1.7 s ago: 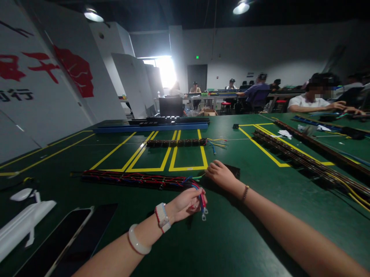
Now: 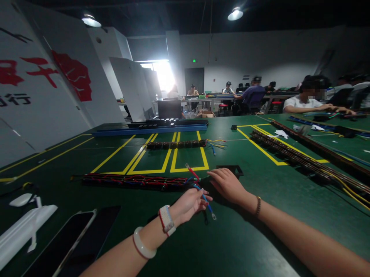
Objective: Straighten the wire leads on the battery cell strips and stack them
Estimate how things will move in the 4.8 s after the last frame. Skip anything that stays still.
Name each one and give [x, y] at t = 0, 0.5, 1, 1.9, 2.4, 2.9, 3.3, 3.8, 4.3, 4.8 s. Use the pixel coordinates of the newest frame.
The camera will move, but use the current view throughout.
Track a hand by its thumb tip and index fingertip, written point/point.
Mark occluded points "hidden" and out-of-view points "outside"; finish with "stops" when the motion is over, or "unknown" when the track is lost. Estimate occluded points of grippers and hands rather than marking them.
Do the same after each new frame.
left hand: [204, 190]/[207, 193] [201, 193]/[195, 206] [204, 194]/[205, 199] [205, 187]/[209, 192] stops
right hand: [212, 182]/[207, 174] [209, 186]/[203, 180] [199, 187]/[195, 164] [216, 185]/[208, 178] [217, 195]/[211, 189] [210, 190]/[210, 187] [211, 175]/[211, 176] [212, 182]/[204, 179] [207, 173]/[208, 179] [182, 171]/[184, 171]

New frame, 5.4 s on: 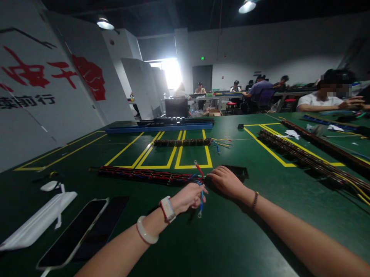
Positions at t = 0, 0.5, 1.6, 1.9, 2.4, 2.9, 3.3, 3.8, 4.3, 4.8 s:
left hand: [205, 186]/[206, 193] [207, 185]/[204, 201] [206, 189]/[208, 193] [206, 188]/[205, 194] [210, 192]/[207, 193] [206, 187]/[205, 191] [204, 187]/[206, 191] [207, 190]/[208, 195] [206, 188]/[210, 193] [208, 192]/[208, 195]
right hand: [214, 181]/[207, 177] [217, 179]/[207, 176] [219, 183]/[211, 176] [218, 188]/[214, 186] [209, 191]/[209, 190] [209, 186]/[211, 187] [216, 179]/[213, 180] [215, 174]/[213, 175] [216, 196]/[212, 191] [185, 171]/[188, 174]

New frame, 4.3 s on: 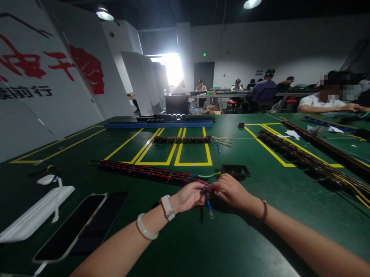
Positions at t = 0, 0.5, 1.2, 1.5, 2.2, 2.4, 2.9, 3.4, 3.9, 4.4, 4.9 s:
left hand: [205, 186]/[209, 191] [208, 190]/[208, 192] [207, 188]/[210, 190] [205, 184]/[208, 191] [204, 181]/[197, 188] [201, 178]/[197, 175] [213, 180]/[214, 178] [214, 191]/[220, 177] [212, 193]/[221, 176] [210, 190]/[214, 184] [207, 188]/[203, 198]
right hand: [216, 194]/[211, 189] [185, 168]/[187, 171] [212, 174]/[210, 169] [214, 179]/[207, 175] [214, 179]/[207, 175] [214, 179]/[207, 175] [213, 180]/[208, 175] [212, 181]/[207, 175] [216, 169]/[210, 165] [214, 190]/[209, 175] [214, 185]/[216, 180]

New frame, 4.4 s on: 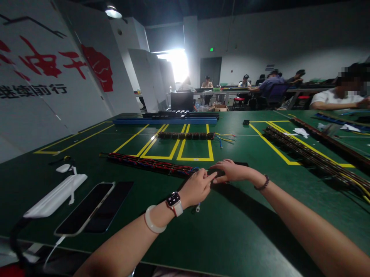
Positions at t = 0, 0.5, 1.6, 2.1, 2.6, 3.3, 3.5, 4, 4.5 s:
left hand: [210, 183]/[213, 178] [206, 181]/[202, 190] [214, 182]/[214, 188] [212, 183]/[208, 190] [209, 184]/[215, 186] [206, 180]/[213, 187] stops
right hand: [213, 183]/[210, 170] [214, 180]/[216, 175] [216, 193]/[213, 185] [215, 182]/[215, 182] [219, 166]/[212, 165] [214, 187]/[208, 180] [214, 177]/[211, 177] [192, 161]/[192, 162] [212, 164]/[209, 162]

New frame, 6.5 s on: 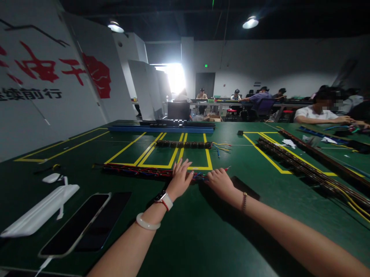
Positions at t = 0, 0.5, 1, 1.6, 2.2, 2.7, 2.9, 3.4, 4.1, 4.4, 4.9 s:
battery cell strip with red, blue and green leads: [152, 172] [178, 160] [182, 151] stops
battery cell strip with yellow leads: [283, 155] [283, 155] [283, 155] [283, 155] [285, 156] [282, 143] [246, 141] [161, 169] [140, 174] [141, 175] [146, 175]
small black plastic box: [245, 187] [251, 161] [248, 160] [244, 155] stops
left hand: [192, 173]/[192, 163] [194, 176]/[193, 163] [193, 176]/[192, 165] [193, 176]/[192, 167] [194, 178]/[193, 169] [200, 185]/[205, 177] [206, 193]/[212, 181] [205, 205]/[214, 199] [207, 200]/[206, 204] [203, 183]/[205, 198] [196, 179]/[204, 188]
right hand: [206, 181]/[210, 179] [229, 157]/[232, 156] [224, 151]/[228, 149] [241, 154]/[242, 148] [299, 173]/[310, 174] [302, 157]/[309, 154] [267, 159]/[275, 154] [177, 177]/[182, 170] [196, 176]/[194, 168] [195, 182]/[192, 174] [199, 180]/[198, 182]

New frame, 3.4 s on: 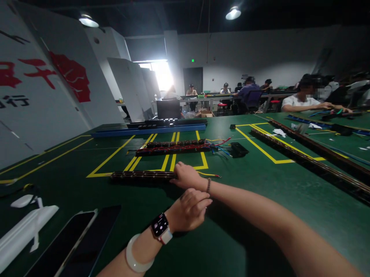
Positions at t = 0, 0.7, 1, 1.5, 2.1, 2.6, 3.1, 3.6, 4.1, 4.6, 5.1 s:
battery cell strip with yellow leads: [151, 176] [128, 187] [129, 186] [132, 188] [134, 190] stops
left hand: [203, 209]/[211, 203] [204, 204]/[204, 209] [199, 186]/[202, 201] [192, 182]/[201, 190] [192, 186]/[197, 189] [193, 184]/[201, 190] [193, 185]/[197, 190] [194, 187]/[196, 197] [195, 192]/[192, 201] [201, 191]/[201, 204] [193, 185]/[198, 187]
right hand: [171, 182]/[176, 173] [191, 178]/[189, 170] [191, 184]/[188, 175] [195, 182]/[194, 184] [199, 194]/[199, 189] [204, 192]/[205, 193] [201, 175]/[200, 177] [199, 181]/[196, 177] [197, 185]/[194, 177] [199, 191]/[199, 188] [199, 191]/[197, 191]

